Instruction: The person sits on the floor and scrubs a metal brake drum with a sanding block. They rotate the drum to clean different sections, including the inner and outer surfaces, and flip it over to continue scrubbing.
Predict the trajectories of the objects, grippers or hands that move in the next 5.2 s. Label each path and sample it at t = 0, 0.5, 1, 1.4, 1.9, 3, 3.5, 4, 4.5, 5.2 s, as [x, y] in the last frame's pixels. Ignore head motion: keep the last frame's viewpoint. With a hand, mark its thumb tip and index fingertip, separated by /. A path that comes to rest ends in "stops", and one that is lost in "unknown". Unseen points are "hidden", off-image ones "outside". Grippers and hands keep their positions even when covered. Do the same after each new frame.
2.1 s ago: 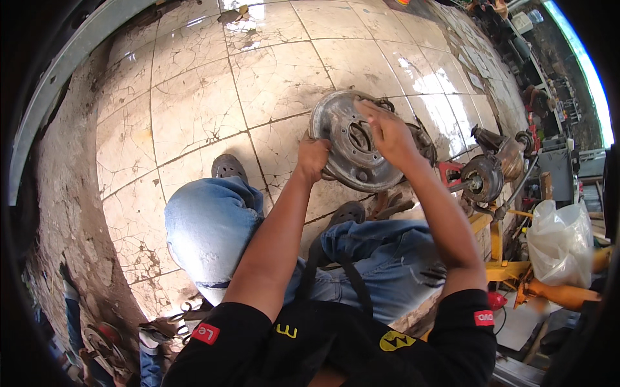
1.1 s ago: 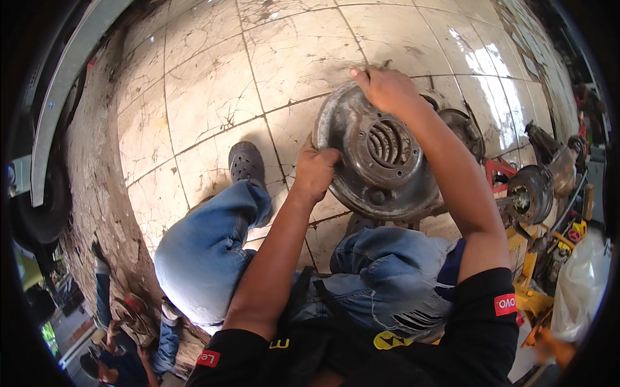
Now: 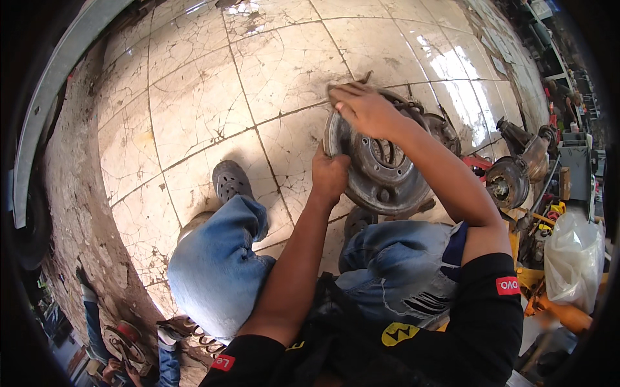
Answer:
brown sandpaper piece: [341, 92] [351, 85] [318, 105] [351, 82] [324, 102] [349, 85] [353, 81] [329, 91] [362, 84] [364, 80]
left hand: [347, 159]/[342, 134] [341, 155]/[338, 133] [340, 153]/[335, 128] [338, 152]/[335, 130] [338, 152]/[334, 130] [339, 150]/[335, 130] [340, 149]/[337, 128] [341, 151]/[339, 129] [339, 150]/[337, 132] [336, 152]/[334, 129]
right hand: [342, 102]/[339, 89] [350, 102]/[336, 82] [346, 133]/[313, 105] [358, 123]/[328, 92] [355, 129]/[324, 104] [364, 125]/[334, 96] [370, 119]/[334, 92] [346, 123]/[326, 97] [362, 106]/[348, 80] [370, 99]/[366, 98]

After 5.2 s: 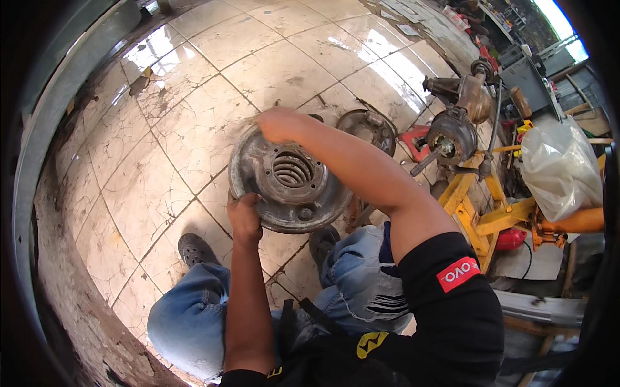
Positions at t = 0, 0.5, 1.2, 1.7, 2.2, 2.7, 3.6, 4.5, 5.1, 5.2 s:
brown sandpaper piece: [260, 119] [262, 127] [266, 124] [238, 141] [235, 144] [253, 124] [240, 136] [241, 147] [237, 147] [235, 154]
left hand: [256, 197]/[250, 177] [257, 196]/[252, 175] [260, 193]/[254, 176] [260, 193]/[253, 174] [260, 194]/[256, 177] [260, 196]/[259, 181] [266, 192]/[257, 172] [268, 191]/[269, 180] stops
right hand: [271, 134]/[270, 134] [261, 129]/[275, 126] [251, 131]/[270, 125] [242, 150]/[248, 137] [237, 165]/[237, 142] [248, 151]/[252, 125] [268, 155]/[238, 147] [267, 156]/[236, 163] stops

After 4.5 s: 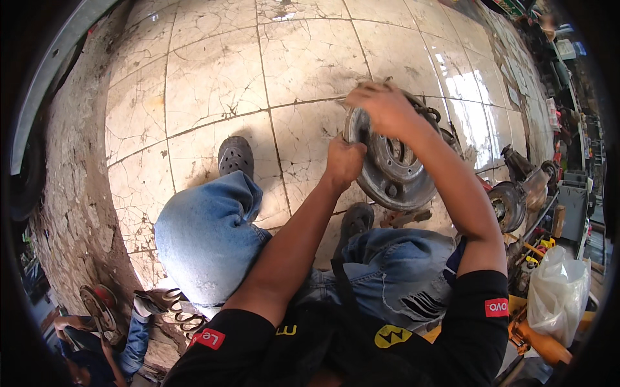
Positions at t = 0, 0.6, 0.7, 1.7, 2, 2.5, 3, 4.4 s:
brown sandpaper piece: [360, 94] [357, 92] [352, 96] [349, 104] [348, 101] [353, 95] [347, 108] [346, 109]
right hand: [377, 118]/[347, 104] [383, 116]/[350, 99] [380, 118]/[348, 102] [371, 116]/[346, 109] [363, 115]/[348, 113] [382, 113]/[356, 95] [370, 118]/[347, 108] [368, 121]/[345, 114]

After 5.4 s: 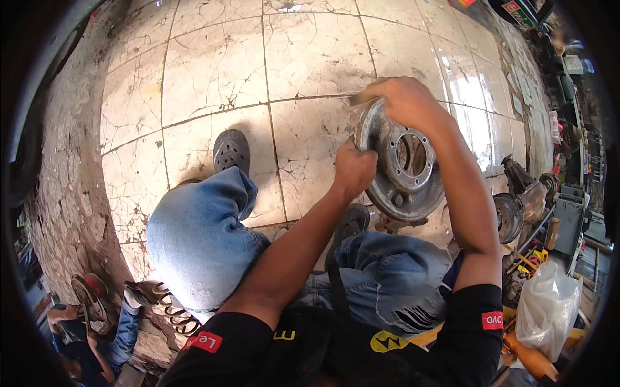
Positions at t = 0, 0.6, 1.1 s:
brown sandpaper piece: [362, 97] [355, 112] [358, 101]
right hand: [391, 103]/[366, 96] [374, 116]/[356, 110] [382, 120]/[357, 104]

